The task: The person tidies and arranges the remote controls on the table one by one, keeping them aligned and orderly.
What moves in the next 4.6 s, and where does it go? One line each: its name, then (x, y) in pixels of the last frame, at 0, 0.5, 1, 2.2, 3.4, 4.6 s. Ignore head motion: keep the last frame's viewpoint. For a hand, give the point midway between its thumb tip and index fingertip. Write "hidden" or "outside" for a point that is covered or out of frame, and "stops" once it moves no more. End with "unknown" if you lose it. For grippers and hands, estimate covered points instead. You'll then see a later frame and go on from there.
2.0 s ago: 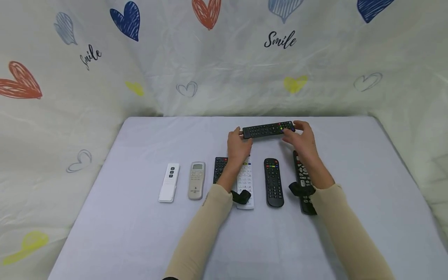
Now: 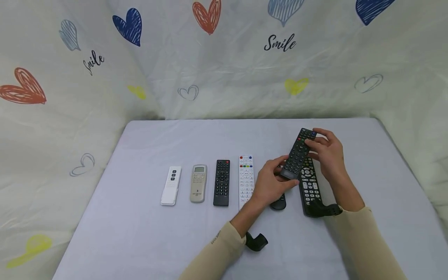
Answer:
long black remote with colored buttons: (298, 154) (303, 158) (304, 161) (317, 168) (330, 175) (336, 178)
left hand: (301, 169) (307, 173) (309, 178) (323, 184) (336, 190) (343, 194)
right hand: (317, 133) (320, 137) (320, 140) (330, 144) (339, 150) (344, 153)

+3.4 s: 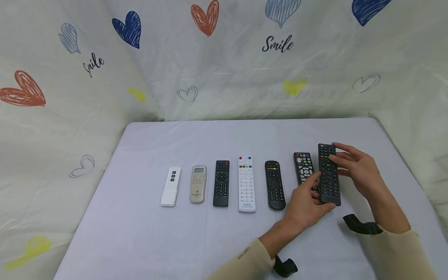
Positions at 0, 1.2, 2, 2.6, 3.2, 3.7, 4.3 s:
long black remote with colored buttons: (329, 174) (335, 178) stops
left hand: (335, 189) (341, 193) (344, 193) stops
right hand: (338, 150) (342, 153) (345, 154) stops

